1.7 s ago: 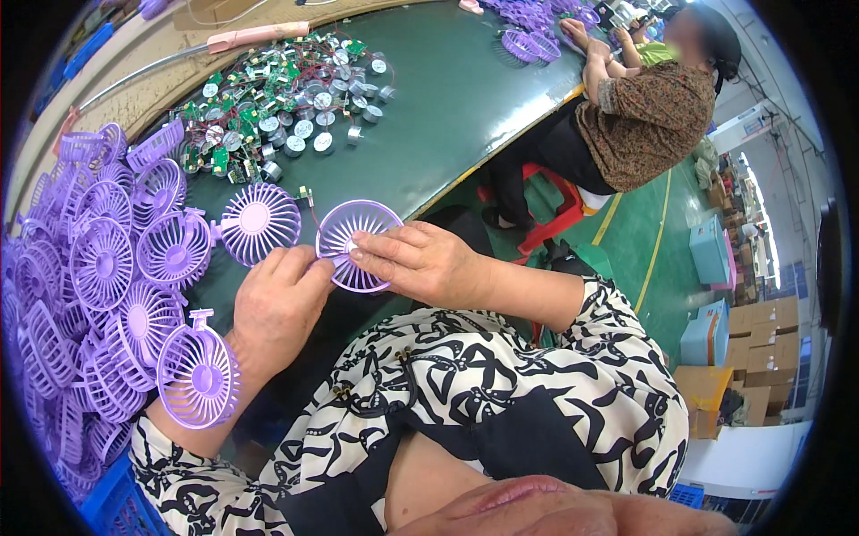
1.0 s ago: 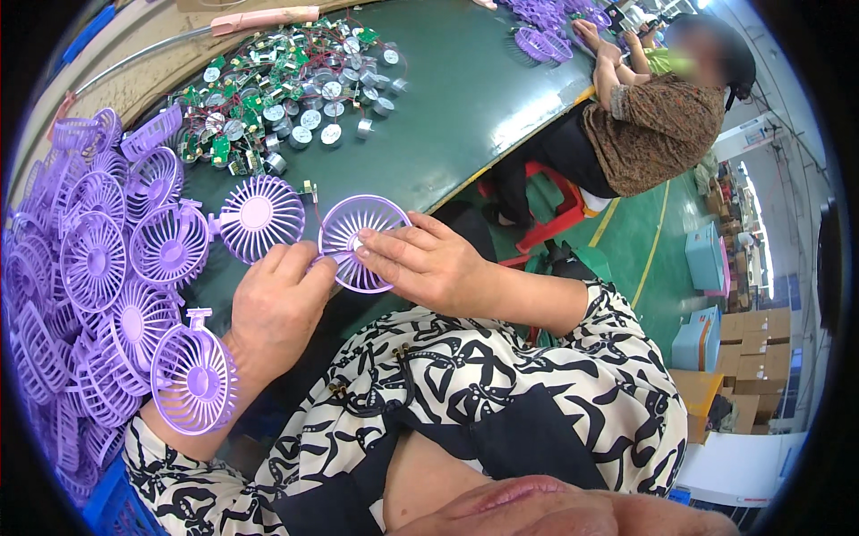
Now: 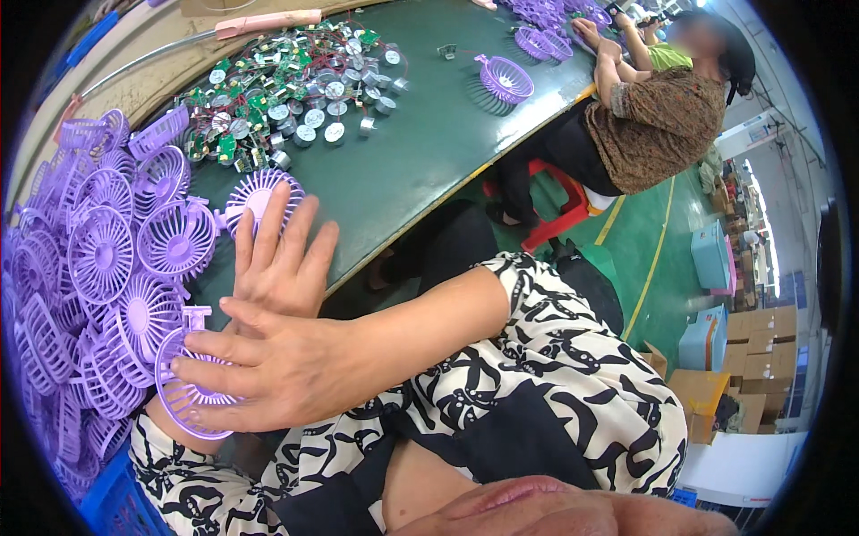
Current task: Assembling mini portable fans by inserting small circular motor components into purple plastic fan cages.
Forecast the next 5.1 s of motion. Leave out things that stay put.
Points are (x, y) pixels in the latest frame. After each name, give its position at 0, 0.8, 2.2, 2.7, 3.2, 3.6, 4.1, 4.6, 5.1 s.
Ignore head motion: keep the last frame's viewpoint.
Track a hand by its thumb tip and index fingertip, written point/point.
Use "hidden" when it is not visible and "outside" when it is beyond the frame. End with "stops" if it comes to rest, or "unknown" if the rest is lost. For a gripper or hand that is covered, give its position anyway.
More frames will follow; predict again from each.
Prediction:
purple fan cage: (199, 379) (367, 194) (341, 230) (336, 218) (341, 227) stops
purple fan cage: (264, 205) (231, 248) stops
small motor with wired circuit board: hidden hidden (410, 173) (413, 172) (425, 161) (369, 187) (345, 232) stops
left hand: (310, 259)/(320, 231) (300, 259)/(302, 223) (328, 293)/(327, 242) (318, 287)/(307, 245) (311, 276)/(306, 249) (314, 277)/(304, 251) (324, 281)/(311, 252) stops
right hand: (248, 415)/(206, 404) (383, 251)/(357, 216) (393, 188)/(396, 156) (400, 180)/(408, 164) (416, 173)/(422, 154) (359, 207)/(367, 176) (360, 250)/(344, 231) (353, 253)/(356, 232) (373, 287)/(334, 247)

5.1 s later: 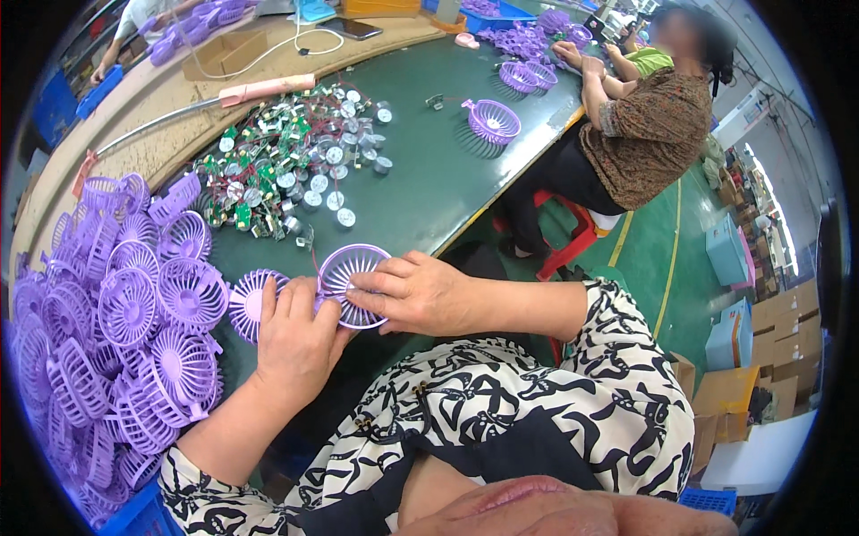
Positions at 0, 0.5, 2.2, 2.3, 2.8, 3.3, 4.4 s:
purple fan cage: (357, 285) (455, 155) (465, 143) stops
purple fan cage: (259, 304) (270, 297) (335, 289) (335, 293) (350, 277) (342, 269) (362, 286)
small motor with wired circuit board: hidden hidden hidden hidden hidden (359, 120) (391, 220)
left hand: (341, 331)/(329, 305) (318, 326)/(314, 287) (330, 344)/(321, 277) (317, 345)/(320, 275) (313, 312)/(314, 267) (311, 298)/(300, 267) (325, 323)/(333, 304)
right hand: (388, 332)/(349, 299) (437, 200)/(439, 164) (363, 263)/(345, 244) (365, 260)/(348, 242) (405, 181)/(396, 169) (356, 124)/(364, 122) (387, 237)/(387, 223)

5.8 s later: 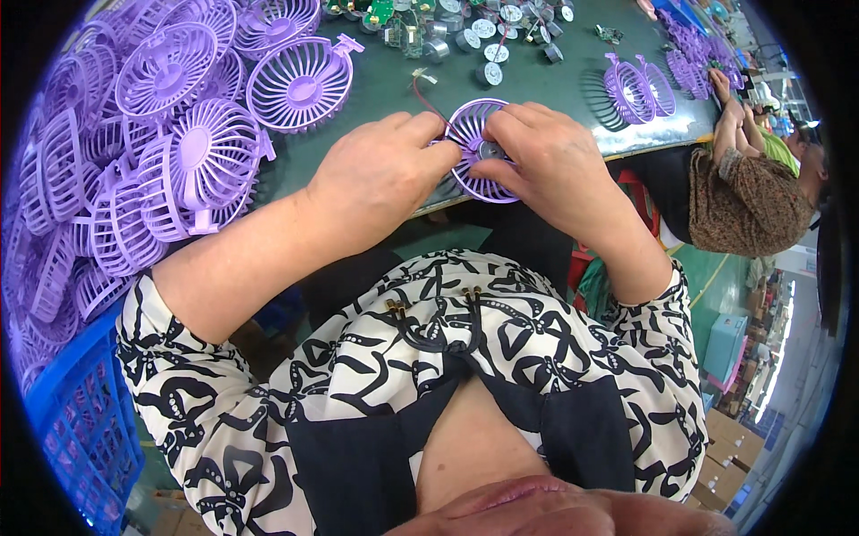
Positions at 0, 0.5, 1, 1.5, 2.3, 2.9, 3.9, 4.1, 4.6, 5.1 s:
purple fan cage: (490, 150) (496, 145) (609, 93) (643, 83) stops
purple fan cage: (299, 84) (299, 84) (379, 90) (412, 97) (405, 111) (463, 123) (487, 148) (487, 148) (491, 157) (504, 196)
small motor with wired circuit board: hidden hidden hidden hidden (570, 60) hidden (548, 129) (551, 127) (549, 98) hidden
left hand: (429, 176)/(439, 162) (416, 158)/(444, 129) (404, 176)/(438, 155) (420, 168)/(448, 130) (428, 192)/(461, 135) (429, 197)/(465, 167) (415, 171)/(436, 147) (413, 172)/(435, 148) (419, 179)/(441, 153) (428, 204)/(454, 182)
right hand: (481, 170)/(491, 139) (485, 205)/(474, 152) (587, 125)/(601, 98) outside (587, 29)/(581, 33) (498, 118)/(498, 103) (550, 92)/(549, 79) (559, 78)/(564, 75) (570, 59)/(568, 69) (518, 83)/(524, 82)

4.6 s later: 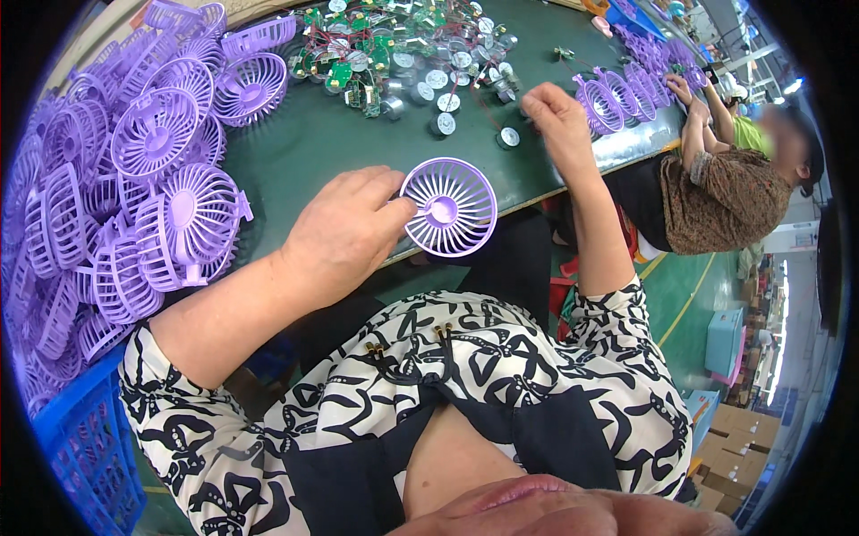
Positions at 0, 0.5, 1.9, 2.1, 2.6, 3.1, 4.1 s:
purple fan cage: (447, 206) (463, 241) (453, 219) (456, 219) (457, 211) (521, 139) (581, 102)
purple fan cage: (250, 88) (250, 88) (250, 88) (250, 88) (250, 88) (247, 77) (379, 165)
small motor with wired circuit board: hidden (472, 140) (455, 220) (456, 220) (453, 209) hidden hidden
left hand: (389, 231)/(405, 205) (398, 254)/(420, 231) (399, 247)/(405, 233) (399, 247)/(404, 234) (404, 238)/(413, 216) (284, 132)/(282, 76) (336, 212)/(354, 159)
right hand: (527, 95)/(526, 105) (473, 129)/(479, 127) (464, 233)/(451, 207) (468, 236)/(447, 207) (469, 259)/(448, 217) (507, 183)/(519, 149) (492, 147)/(503, 129)

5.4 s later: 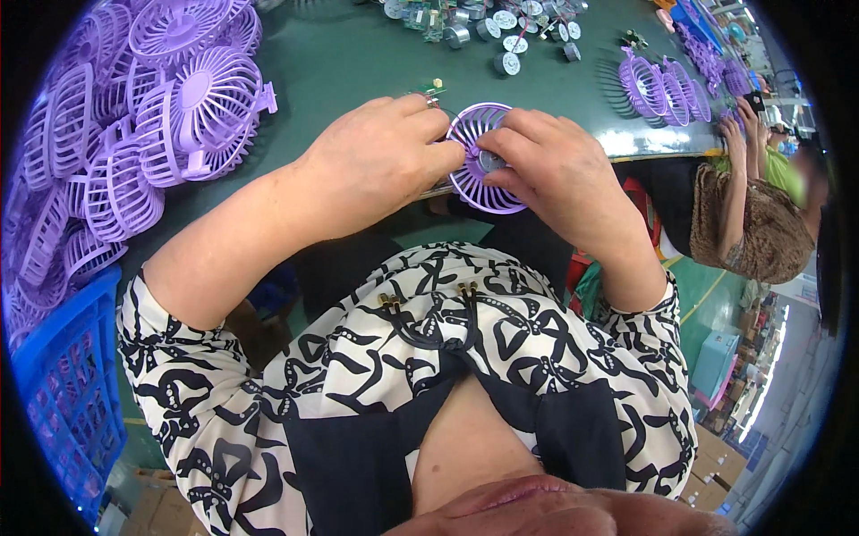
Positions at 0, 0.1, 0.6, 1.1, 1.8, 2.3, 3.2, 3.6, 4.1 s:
purple fan cage: (491, 158) (480, 156) (539, 130) (630, 89) (675, 84) stops
purple fan cage: outside outside outside outside (445, 101) (436, 105) (496, 127) (505, 141) (511, 153)
small motor with wired circuit board: (491, 159) (486, 158) (527, 129) hidden hidden hidden hidden hidden hidden
small motor with wired circuit board: hidden hidden hidden hidden hidden (545, 90) (583, 131) (573, 135) (568, 136)
left hand: (429, 180)/(436, 163) (431, 180)/(434, 164) (399, 85)/(409, 45) (319, 9)/outside (449, 151)/(486, 113) (403, 139)/(421, 71) (412, 149)/(437, 123) (418, 157)/(446, 133) (430, 164)/(450, 145)
right hand: (490, 184)/(486, 147) (491, 196)/(484, 149) (523, 178)/(525, 137) (593, 114)/(605, 91) (578, 24)/(575, 11) (534, 97)/(547, 87) (565, 107)/(581, 96) (562, 138)/(574, 128) (547, 148)/(561, 124)

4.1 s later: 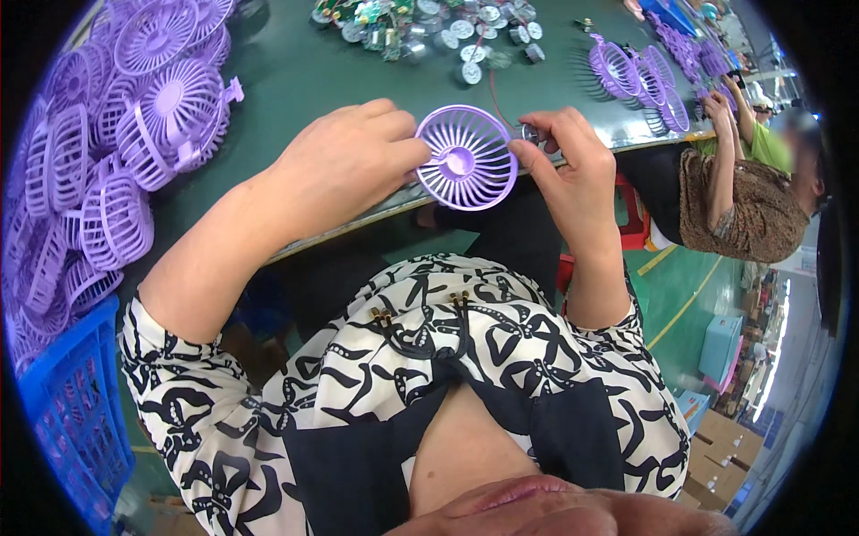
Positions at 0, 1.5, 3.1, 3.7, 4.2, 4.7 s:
purple fan cage: (464, 157) (532, 109) (611, 76) stops
purple fan cage: (156, 35) (160, 29) (378, 105) (390, 107) (418, 128) (445, 164)
small motor with wired circuit board: hidden hidden (508, 64) (588, 58) (507, 121) (499, 122)
left hand: (397, 177)/(413, 157) (265, 51)/(251, 22) (408, 181)/(443, 145) (376, 140)/(381, 76) (349, 149)/(378, 111) (382, 182)/(403, 154)
right hand: (512, 149)/(523, 124) (519, 151)/(526, 115) (493, 83)/(500, 79) (593, 59)/(588, 61) (523, 99)/(532, 98) (490, 133)/(494, 96)

